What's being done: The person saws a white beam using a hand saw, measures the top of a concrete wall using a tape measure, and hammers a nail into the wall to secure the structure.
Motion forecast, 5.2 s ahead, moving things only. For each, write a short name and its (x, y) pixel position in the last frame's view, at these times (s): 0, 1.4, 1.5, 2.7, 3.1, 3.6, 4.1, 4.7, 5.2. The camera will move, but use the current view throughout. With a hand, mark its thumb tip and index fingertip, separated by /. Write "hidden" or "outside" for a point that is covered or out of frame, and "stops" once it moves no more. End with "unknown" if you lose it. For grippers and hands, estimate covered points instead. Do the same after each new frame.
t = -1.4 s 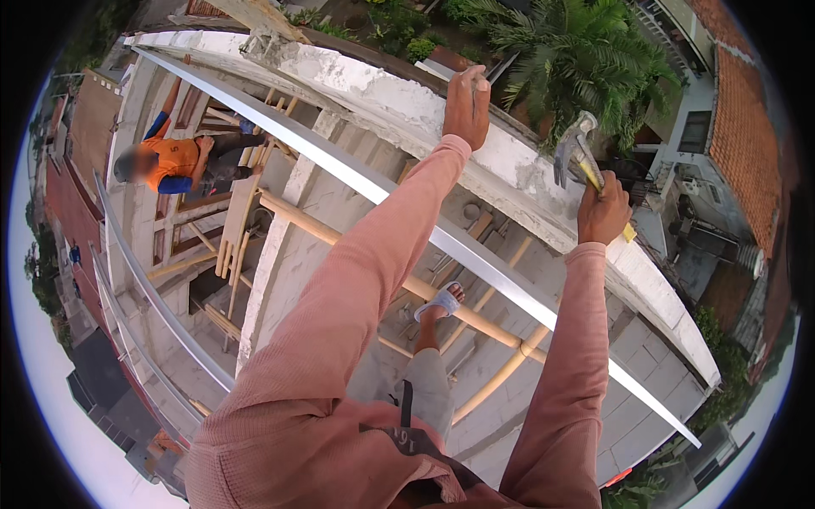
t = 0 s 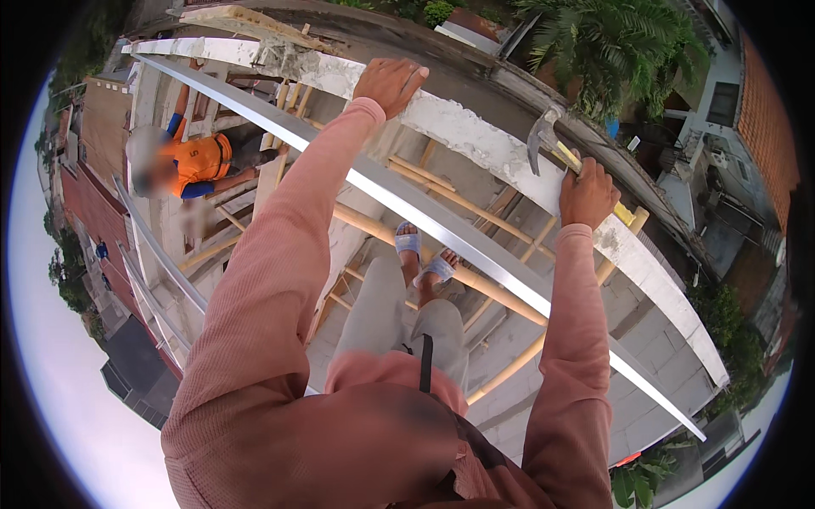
claw hammer with yellow handle: (567, 159) (582, 187) (581, 187) (576, 182) (583, 184) (583, 181) (582, 169) (584, 160) (590, 173)
cement-stained wooden board: (248, 22) (287, 40) (285, 38) (286, 16) (308, 13) outside (78, 116) (131, 264) (140, 243)
left hand: (422, 76)/(414, 71) (257, 31)/(231, 11) (260, 28)/(231, 10) outside outside outside unknown
right hand: (574, 165)/(582, 170) (584, 183)/(589, 186) (584, 184)/(589, 186) (582, 176)/(587, 183) (584, 177)/(589, 186) (588, 182)/(593, 187) (586, 179)/(594, 171) (587, 174)/(596, 164) (591, 181)/(601, 169)

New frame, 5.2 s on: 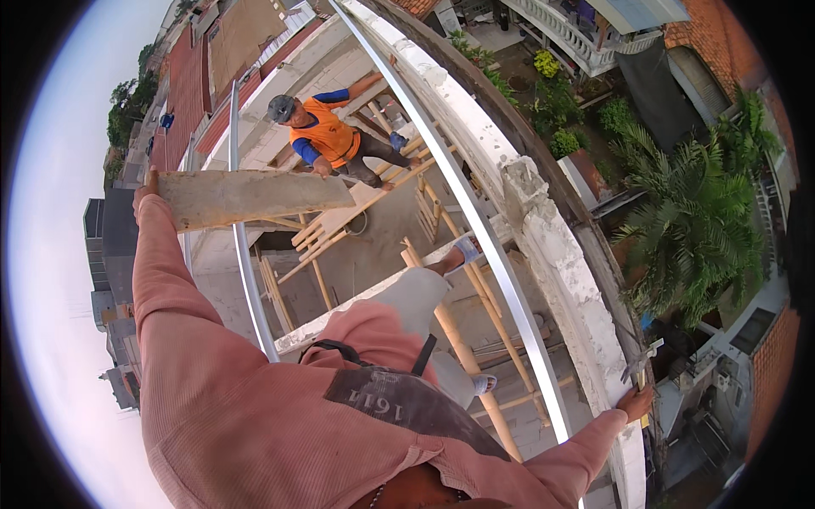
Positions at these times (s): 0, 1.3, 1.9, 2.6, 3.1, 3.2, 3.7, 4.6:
claw hammer with yellow handle: (641, 379) (667, 463) (395, 445) (453, 492) outside outside outside outside
left hand: (181, 183)/(165, 196) (620, 353)/(639, 330) (622, 347)/(639, 325) (636, 451)/(665, 441) (638, 441)/(666, 434) (637, 439)/(664, 432) (637, 430)/(666, 424) (632, 431)/(664, 420)
right hand: (638, 385)/(648, 380) (663, 461)/(658, 467) (404, 443)/(389, 432) (457, 492)/(449, 486) outside outside outside outside

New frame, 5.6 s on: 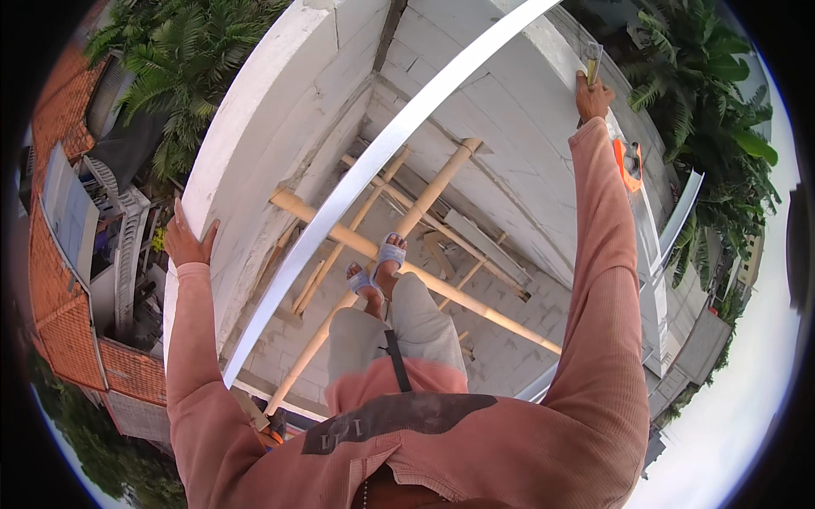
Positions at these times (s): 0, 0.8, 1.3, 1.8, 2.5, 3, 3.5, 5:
claw hammer with yellow handle: (592, 74) (588, 88) (588, 90) (578, 84) (590, 95) (549, 92) (561, 87) (651, 75)
thin metal chisel: hidden hidden hidden hidden hidden (546, 87) (570, 118) outside
left hand: (213, 223)/(175, 198) (215, 242)/(176, 219) (216, 243)/(181, 217) (222, 235)/(182, 215) (517, 66)/(509, 62) (577, 101)/(544, 105) (578, 96)/(560, 104) outside
right hand: (577, 71)/(586, 72) (576, 82)/(582, 84) (577, 82)/(585, 92) (568, 82)/(574, 92) (582, 87)/(580, 90) (555, 112)/(553, 112) (551, 110)/(544, 82) (649, 90)/(638, 103)

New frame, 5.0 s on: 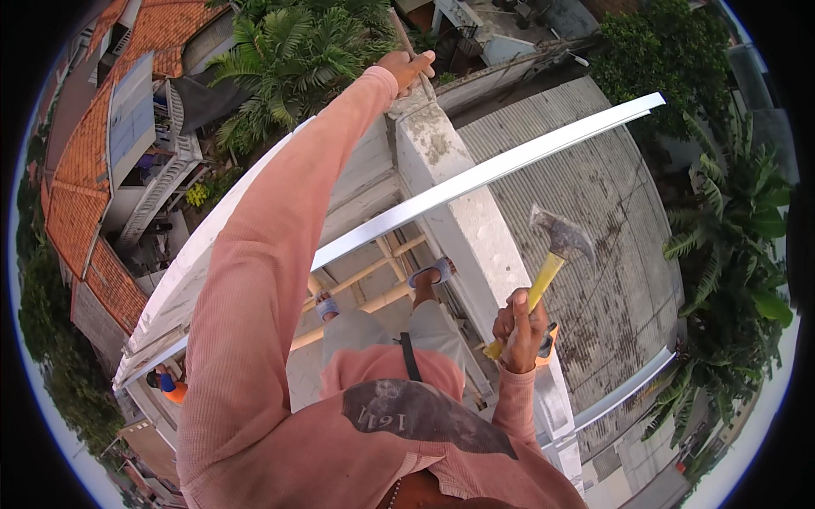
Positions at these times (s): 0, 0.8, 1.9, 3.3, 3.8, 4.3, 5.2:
claw hammer with yellow handle: (545, 276) (571, 195) (536, 123) (540, 107) (546, 116) (501, 132) (532, 69)
thin metal chisel: (413, 57) (433, 64) (456, 84) hidden (354, 95) (399, 73) (427, 67)
left hand: (434, 57)/(426, 77) (446, 85)/(421, 83) (446, 105)/(439, 93) (442, 103)/(434, 92) (372, 98)/(370, 106) (413, 86)/(401, 89) (436, 99)/(429, 92)
right hand: (525, 294)/(513, 302) (556, 226)/(545, 221) (520, 137)/(518, 152) (519, 122)/(521, 138) (540, 133)/(535, 149) (501, 150)/(490, 163) (514, 103)/(510, 112)

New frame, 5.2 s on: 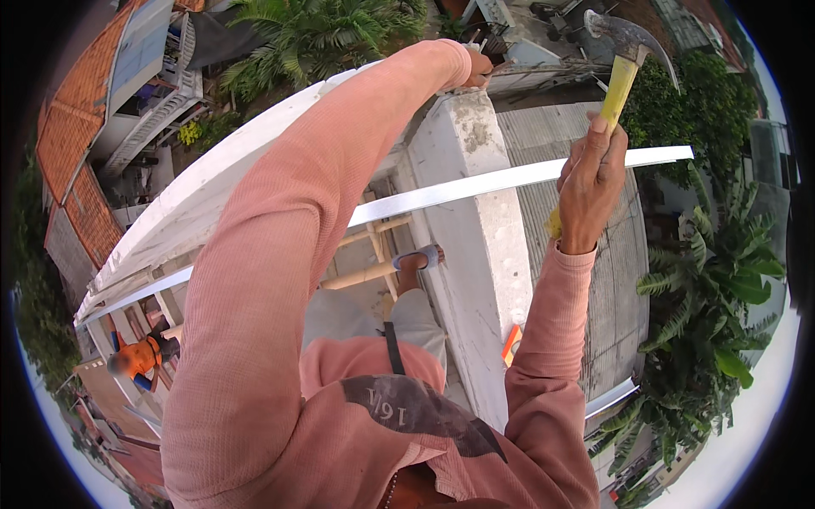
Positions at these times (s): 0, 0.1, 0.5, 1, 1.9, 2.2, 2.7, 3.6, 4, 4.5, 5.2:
claw hammer with yellow handle: (616, 95) (537, 93) (534, 105) (594, 82) (608, 154) (571, 145) (635, 186) (544, 188) (550, 151) (547, 143) (508, 121)
thin metal chisel: (484, 53) (481, 55) (490, 65) (486, 66) (449, 55) (422, 44) (510, 51) (494, 74) (503, 76) (506, 68) (497, 48)
left hand: (485, 87)/(477, 79) (484, 85)/(477, 76) (485, 90)/(475, 83) (473, 86)/(468, 80) (459, 60)/(455, 67) (438, 36)/(433, 52) (514, 63)/(504, 60) (508, 78)/(493, 83) (518, 79)/(513, 81) (521, 69)/(520, 68) (511, 36)/(506, 40)
right hand: (593, 121)/(580, 127) (531, 113)/(535, 122) (532, 123)/(533, 138) (580, 103)/(572, 117) (607, 178)/(588, 176) (586, 141)/(564, 142) (636, 201)/(611, 198) (546, 186)/(535, 200) (553, 170)/(540, 181) (547, 162)/(537, 169) (509, 126)/(497, 137)

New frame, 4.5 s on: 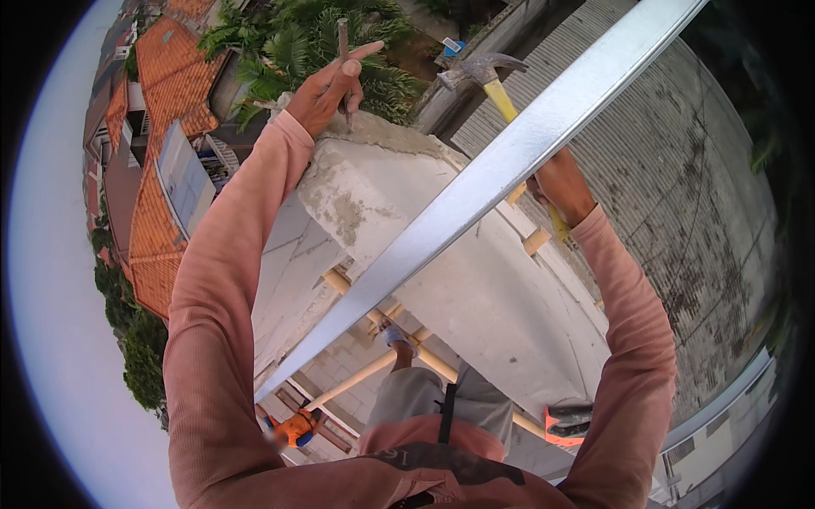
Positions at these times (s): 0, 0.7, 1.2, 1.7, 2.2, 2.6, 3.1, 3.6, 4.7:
claw hammer with yellow handle: (507, 109) (430, 121) (408, 131) (428, 126) (680, 212) (687, 423) (493, 395) (402, 341) (339, 147)
thin metal chisel: (345, 74) (310, 66) (310, 59) (332, 50) (327, 102) (346, 132) (335, 129) (337, 132) (240, 195)
left hand: (352, 61)/(375, 47) (290, 48)/(324, 38) (286, 41)/(321, 29) (312, 33)/(345, 30) (317, 124)/(317, 104) (326, 147)/(335, 132) (337, 139)/(329, 129) (339, 143)/(327, 139) (247, 208)/(245, 210)
right hand: (522, 141)/(517, 160) (433, 130)/(435, 152) (417, 140)/(423, 161) (436, 138)/(444, 155) (678, 207)/(665, 226) (660, 455)/(624, 427) (475, 445)/(482, 415) (401, 396)/(430, 378) (326, 152)/(345, 157)

